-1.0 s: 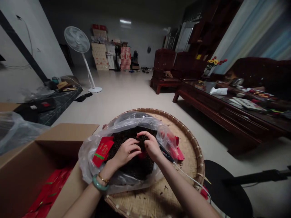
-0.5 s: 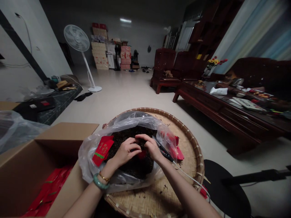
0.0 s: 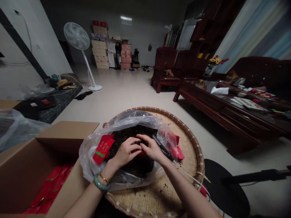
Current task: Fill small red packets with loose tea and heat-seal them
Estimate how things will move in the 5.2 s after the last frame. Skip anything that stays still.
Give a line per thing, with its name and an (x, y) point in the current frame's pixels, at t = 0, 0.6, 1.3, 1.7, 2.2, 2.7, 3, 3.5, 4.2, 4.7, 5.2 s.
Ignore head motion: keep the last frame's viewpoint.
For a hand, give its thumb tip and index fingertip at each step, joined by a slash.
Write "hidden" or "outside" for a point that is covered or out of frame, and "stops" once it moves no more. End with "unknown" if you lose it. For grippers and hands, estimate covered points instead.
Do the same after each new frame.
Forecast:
red tea packet with green stripe: (141, 154) (142, 154) (141, 153) (138, 154) (138, 154) (138, 156) (135, 161) (137, 161) (137, 159) stops
left hand: (140, 150)/(142, 150) (140, 151)/(142, 151) (139, 152)/(142, 145) (142, 161)/(140, 156) (140, 165)/(140, 157) (141, 166)/(142, 157) (141, 165)/(142, 159) (139, 163)/(143, 160) (144, 163)/(143, 157) (142, 162)/(141, 156) (143, 162)/(140, 159)
right hand: (141, 145)/(136, 136) (144, 149)/(141, 144) (144, 152)/(141, 152) (142, 156)/(141, 154) (143, 151)/(143, 151) (142, 157)/(140, 153) (141, 167)/(140, 165) (145, 162)/(144, 161) (144, 153)/(144, 156) (147, 142)/(146, 144) (142, 155)/(140, 155)

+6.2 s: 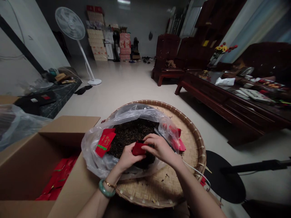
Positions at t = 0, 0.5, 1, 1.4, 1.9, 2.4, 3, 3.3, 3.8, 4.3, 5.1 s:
red tea packet with green stripe: (138, 150) (140, 147) (143, 154) (142, 157) (142, 158) (142, 159) (143, 162) (143, 159) (140, 155) (141, 159) (142, 158)
black corded heat-sealing iron: (170, 141) (170, 141) (170, 141) (170, 141) (170, 141) (170, 141) (170, 141) (170, 141) (159, 135) (154, 148) (159, 145)
left hand: (145, 156)/(143, 150) (144, 156)/(142, 150) (143, 145)/(143, 145) (143, 145)/(143, 147) (144, 146)/(144, 146) (149, 153)/(146, 152) (151, 159)/(148, 156) (152, 157)/(147, 153) (149, 152)/(145, 149) (149, 156)/(146, 152) (150, 159)/(147, 155)
right hand: (143, 147)/(142, 148) (144, 142)/(146, 132) (146, 144)/(145, 146) (145, 145)/(146, 146) (145, 145)/(147, 146) (144, 146)/(144, 149) (141, 148)/(142, 149) (151, 138)/(151, 137) (157, 141)/(156, 128) (152, 153)/(147, 147) (154, 148)/(150, 144)

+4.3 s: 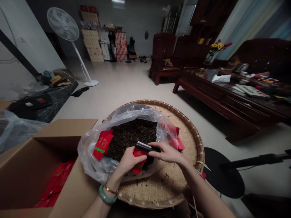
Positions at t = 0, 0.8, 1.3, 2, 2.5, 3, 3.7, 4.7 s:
red tea packet with green stripe: (139, 160) (140, 159) (140, 161) (141, 159) (140, 156) (78, 155) hidden hidden
red tea packet with green stripe: (103, 145) (103, 145) (103, 145) (103, 145) (103, 145) (103, 145) (114, 144) (133, 157)
black corded heat-sealing iron: (151, 149) (156, 145) (151, 148) (161, 144) stops
left hand: (147, 157)/(144, 153) (148, 160)/(145, 156) (148, 159)/(144, 158) (146, 151)/(144, 148) (136, 142)/(139, 147) unknown
right hand: (149, 153)/(145, 148) (152, 149)/(148, 145) (149, 152)/(146, 150) (143, 146)/(144, 150) (140, 154)/(143, 153) (119, 150)/(120, 130) (137, 146)/(135, 137) (139, 148)/(136, 139)

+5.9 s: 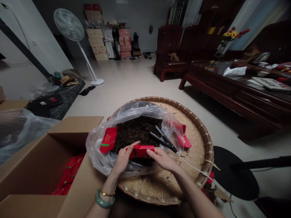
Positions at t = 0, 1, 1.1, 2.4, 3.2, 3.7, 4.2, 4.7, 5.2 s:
red tea packet with green stripe: (141, 151) (128, 149) (124, 146) (119, 145) (127, 145) (131, 146) (132, 146) stops
left hand: (134, 145)/(140, 143) (129, 150)/(128, 142) (125, 148)/(123, 141) (121, 147)/(118, 140) (128, 148)/(126, 141) (132, 148)/(130, 141) (132, 149)/(131, 140) (134, 150)/(135, 139) (134, 150)/(135, 139)
right hand: (146, 150)/(138, 154) (145, 137)/(140, 139) (139, 141)/(136, 135) (137, 138)/(135, 134) (146, 135)/(142, 134) (148, 135)/(143, 133) (152, 146)/(145, 134) (146, 147)/(137, 139) (144, 145)/(136, 141)

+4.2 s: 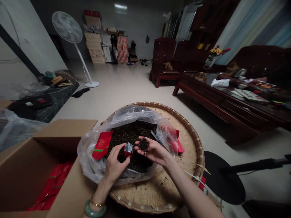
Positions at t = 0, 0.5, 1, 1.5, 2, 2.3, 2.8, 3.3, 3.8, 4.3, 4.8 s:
red tea packet with green stripe: (128, 151) (130, 151) (130, 151) (130, 150) (129, 151) (129, 152) (127, 152) (126, 153) (125, 154) (123, 154) (124, 156)
handful of loose dark tea: (144, 145) (141, 144) (137, 144) (137, 144) hidden hidden hidden hidden hidden hidden hidden
left hand: (127, 154)/(126, 145) (129, 155)/(130, 144) (129, 155)/(130, 144) (129, 155)/(130, 144) (130, 155)/(129, 144) (131, 155)/(130, 144) (130, 155)/(129, 144) (129, 155)/(128, 143) (130, 159)/(130, 147) (128, 155)/(130, 146) (130, 159)/(130, 148)
right hand: (147, 151)/(141, 139) (142, 151)/(133, 143) (140, 150)/(132, 146) (139, 147)/(133, 143) (138, 147)/(131, 145) (139, 149)/(132, 149) (136, 149)/(128, 146) (134, 154)/(130, 152) (134, 153)/(128, 150) (128, 152)/(127, 152) (131, 158)/(130, 157)

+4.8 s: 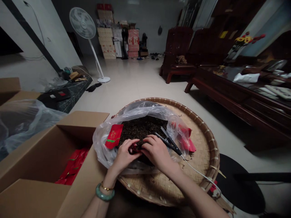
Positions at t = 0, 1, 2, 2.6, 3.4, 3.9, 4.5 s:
red tea packet with green stripe: (134, 148) (139, 153) (147, 156) (145, 158) (142, 149) (144, 152) (146, 154)
black corded heat-sealing iron: (170, 142) (170, 142) (170, 142) (170, 142) (166, 138) (165, 144) (156, 142)
left hand: (140, 152)/(140, 141) (138, 152)/(142, 151) (146, 168)/(149, 160) (152, 155)/(150, 154) (148, 149)/(147, 145) (151, 152)/(149, 147) (154, 155)/(150, 151)
right hand: (141, 150)/(140, 149) (148, 159)/(146, 154) (144, 139)/(152, 147) (142, 140)/(149, 147) (163, 141)/(165, 131) (161, 150)/(157, 136) (154, 144)/(149, 138)

